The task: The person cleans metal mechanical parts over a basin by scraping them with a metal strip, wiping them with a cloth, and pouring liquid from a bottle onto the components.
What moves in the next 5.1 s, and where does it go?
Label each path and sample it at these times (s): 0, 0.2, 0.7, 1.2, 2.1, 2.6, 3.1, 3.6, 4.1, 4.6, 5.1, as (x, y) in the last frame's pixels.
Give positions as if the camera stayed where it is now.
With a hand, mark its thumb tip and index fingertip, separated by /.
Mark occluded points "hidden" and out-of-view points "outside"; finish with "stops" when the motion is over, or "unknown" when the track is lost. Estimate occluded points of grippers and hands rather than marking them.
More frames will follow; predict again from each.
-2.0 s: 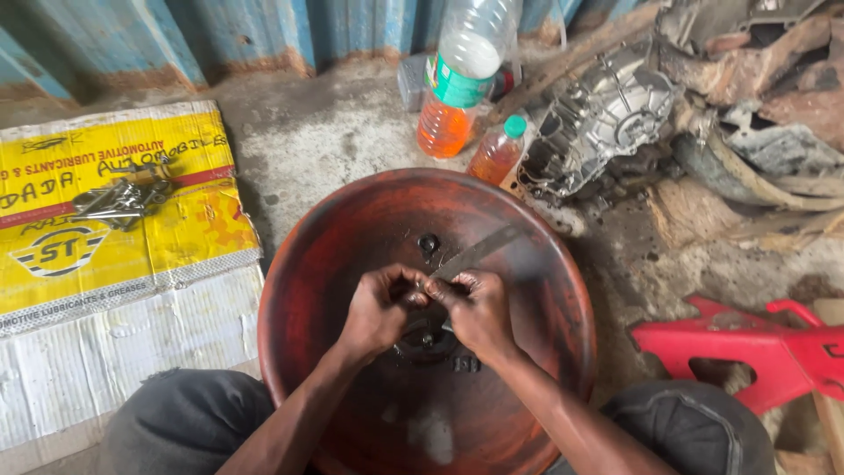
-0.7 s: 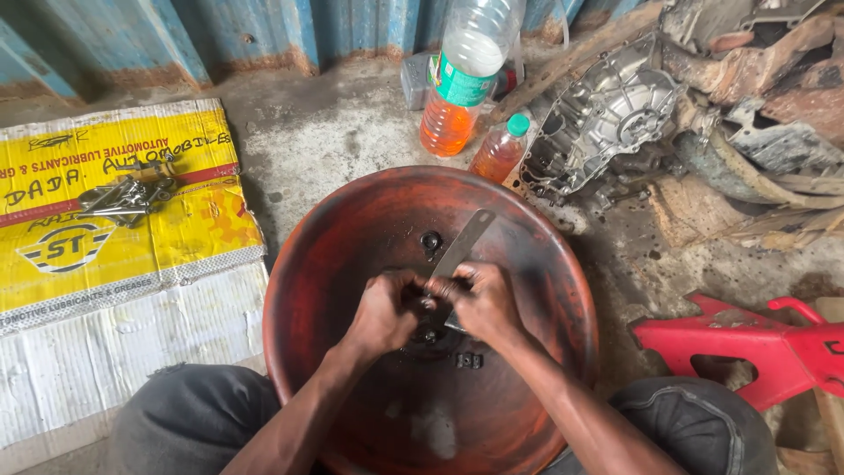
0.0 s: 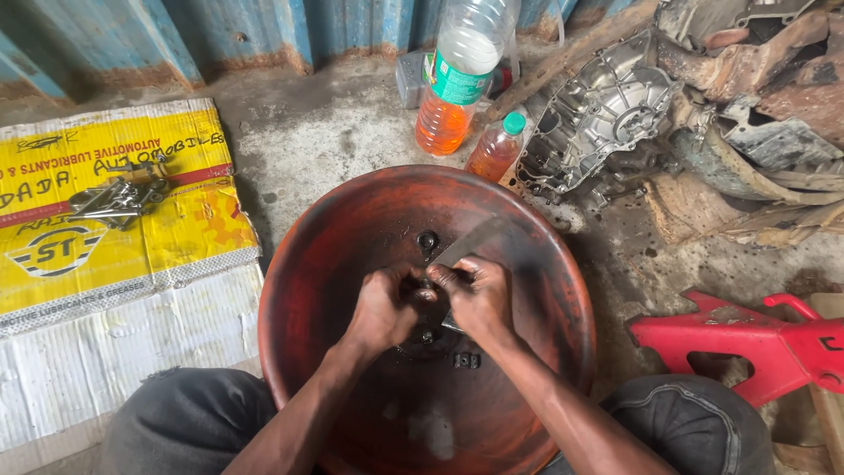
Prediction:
flat metal strip: (466, 247) (475, 243) (462, 232) (460, 242) (459, 247) (452, 244) (459, 250) (456, 244) (467, 239) (485, 224) (482, 226)
left hand: (424, 296)/(426, 286) (420, 300)/(427, 288) (432, 296)/(429, 288) (433, 295)/(429, 288) (435, 299)/(429, 290) (429, 300)/(422, 287) (430, 300)/(421, 292) (430, 300)/(421, 286) (434, 297)/(431, 283) (434, 297)/(433, 276) (413, 272)/(419, 275)
right hand: (431, 270)/(430, 268) (440, 268)/(440, 268) (435, 271)/(432, 274) (437, 270)/(437, 271) (436, 275)/(435, 273) (429, 284)/(431, 285) (435, 279)/(434, 273) (434, 285)/(434, 282) (437, 272)/(434, 270) (450, 259)/(448, 263) (445, 261)/(441, 265)

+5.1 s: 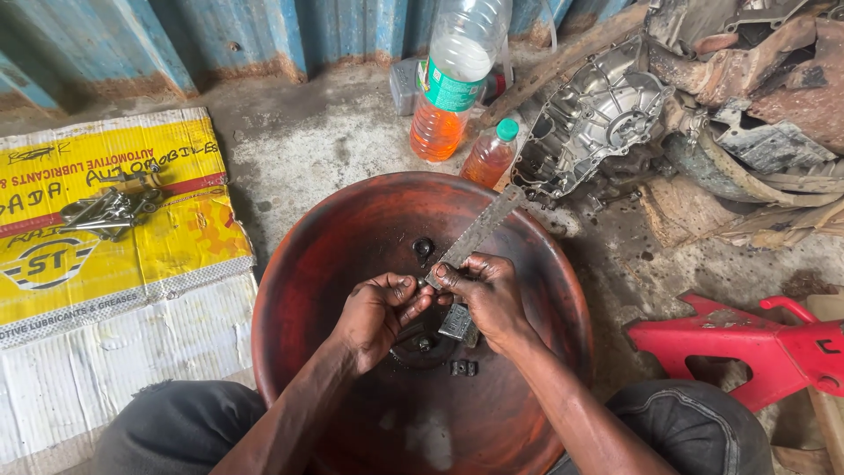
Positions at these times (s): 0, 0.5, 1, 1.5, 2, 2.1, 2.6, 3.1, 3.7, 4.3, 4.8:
flat metal strip: (475, 234) (492, 231) (482, 237) (481, 241) (471, 244) (470, 243) (468, 250) (507, 239) (479, 256) (477, 257) (425, 288)
small metal nut: (423, 284) (421, 273) (424, 283) (426, 287) (422, 293) (421, 292) (419, 290) (401, 299) hidden hidden hidden
greasy metal bracket assembly: hidden hidden hidden hidden hidden hidden hidden (401, 344) (401, 344) (401, 344) (386, 315)
left hand: (407, 281)/(413, 284) (407, 277)/(416, 273) (416, 285)/(412, 283) (419, 294)/(410, 293) (420, 294)/(418, 285) (418, 292)/(420, 283) (414, 292)/(423, 282) (404, 298)/(415, 287) (428, 355)/(433, 342) (424, 361)/(420, 343) (383, 316)/(352, 297)
right hand: (438, 270)/(435, 273) (449, 263)/(448, 267) (440, 273)/(436, 271) (437, 273)/(434, 269) (430, 284)/(426, 282) (431, 281)/(428, 281) (431, 280)/(430, 281) (458, 263)/(461, 269) (457, 285)/(469, 280) (457, 284)/(466, 277) (444, 322)/(454, 289)

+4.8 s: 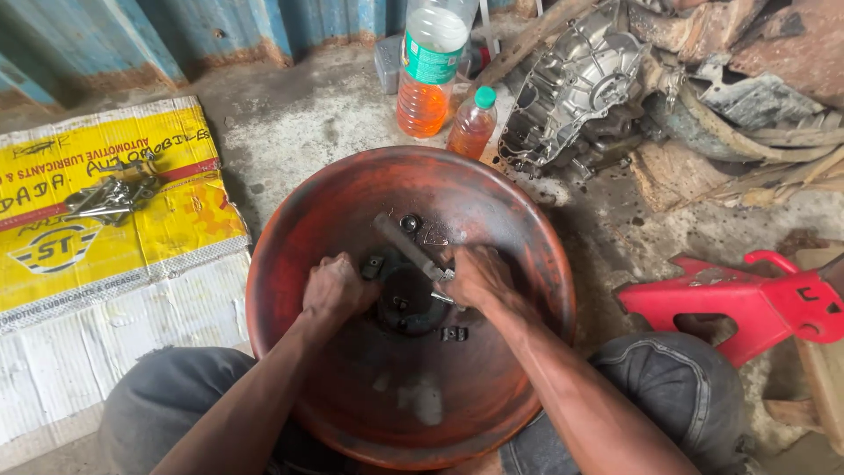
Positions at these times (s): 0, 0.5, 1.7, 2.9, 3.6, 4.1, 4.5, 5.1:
flat metal strip: (409, 248) (389, 248) stops
greasy metal bracket assembly: (369, 269) (364, 259) (384, 276) (384, 278) (384, 260) (381, 266) (385, 263) (379, 254)
small grey scrubbing brush: (446, 290) (435, 278) (413, 258) (421, 258) (438, 247) (439, 259) (421, 260) (443, 264)
left hand: (378, 284)/(349, 269) (354, 220)/(388, 236) (354, 224)/(411, 268) (368, 228)/(409, 277) (368, 224)/(421, 263) (367, 231)/(409, 266) (374, 232)/(411, 261) (367, 229)/(400, 257)
right hand: (436, 287)/(444, 256) (435, 284)/(437, 270) (403, 267)/(409, 259) (418, 261)/(426, 251) (431, 256)/(443, 237) (428, 276)/(431, 264) (416, 272)/(422, 253) (442, 274)/(449, 261)

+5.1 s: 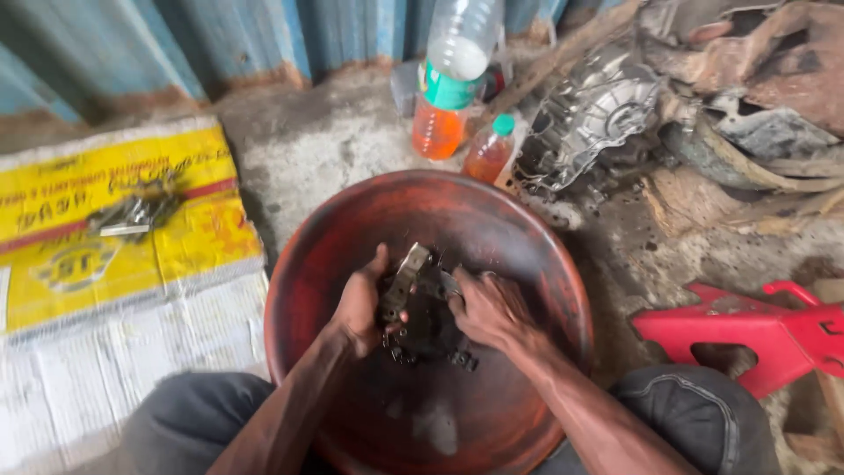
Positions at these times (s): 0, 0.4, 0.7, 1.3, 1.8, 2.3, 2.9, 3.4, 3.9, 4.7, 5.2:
greasy metal bracket assembly: (402, 285) (403, 286) (405, 290) (404, 304) (405, 311) (404, 311) (406, 295) (401, 282) (398, 276) (386, 296) (378, 283)
small grey scrubbing brush: (452, 281) (444, 263) (445, 262) (438, 271) (438, 271) (432, 281) (440, 286) (423, 295) (404, 306) (427, 290) (414, 299)
left hand: (378, 248)/(411, 276) (385, 253)/(412, 284) (401, 261)/(419, 285) (406, 279)/(425, 265) (410, 277)/(426, 289) (400, 284)/(422, 286) (393, 282)/(419, 277) (381, 254)/(411, 267) (351, 242)/(418, 255) (355, 248)/(380, 263) (352, 258)/(375, 272)
right hand: (452, 293)/(459, 279) (440, 278)/(450, 261) (441, 272)/(451, 250) (438, 279)/(446, 258) (441, 282)/(453, 259) (427, 292)/(433, 274) (437, 299)/(443, 269) (434, 327)/(430, 314) (399, 322)/(398, 286) (414, 303)/(414, 297) (399, 315)/(405, 298)

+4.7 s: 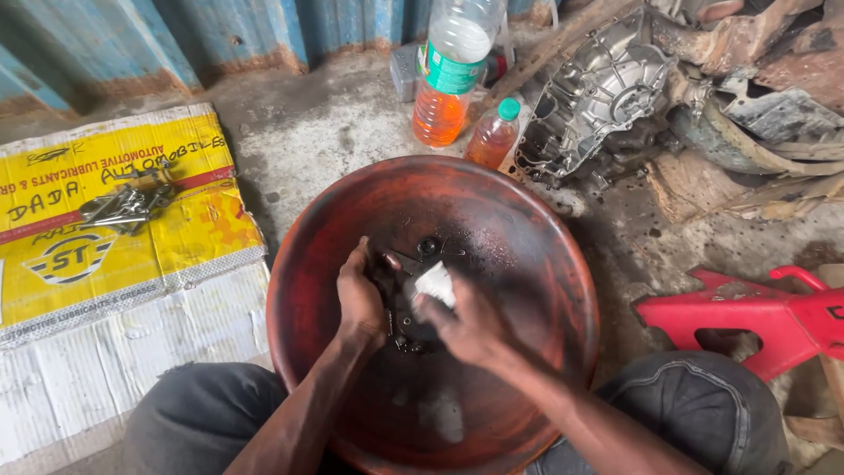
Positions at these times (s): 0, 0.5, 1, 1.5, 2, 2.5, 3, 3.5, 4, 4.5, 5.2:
greasy metal bracket assembly: (392, 290) (383, 277) (384, 280) (385, 278) (382, 280) (380, 281) (375, 285) (386, 282) (375, 275) (386, 283) (400, 289)
small grey scrubbing brush: (434, 285) (420, 294) (425, 287) (426, 298) (434, 283) (404, 302) (412, 301) (424, 297) (435, 293) (446, 290) (432, 286)
left hand: (360, 242)/(385, 257) (356, 252)/(381, 267) (364, 254)/(380, 263) (369, 257)/(387, 272) (364, 257)/(375, 267) (374, 257)/(405, 265) (368, 261)/(386, 274) (331, 250)/(386, 261) (363, 239)/(380, 247) (378, 245)/(402, 248) (389, 273)/(394, 277)
right hand: (421, 298)/(421, 292) (405, 310)/(411, 293) (411, 303)/(415, 288) (410, 312)/(418, 299) (419, 288)/(431, 282) (403, 315)/(411, 275) (411, 311)/(418, 285) (436, 298)/(443, 283) (436, 276)/(427, 251) (445, 298)/(448, 280) (422, 301)/(434, 297)

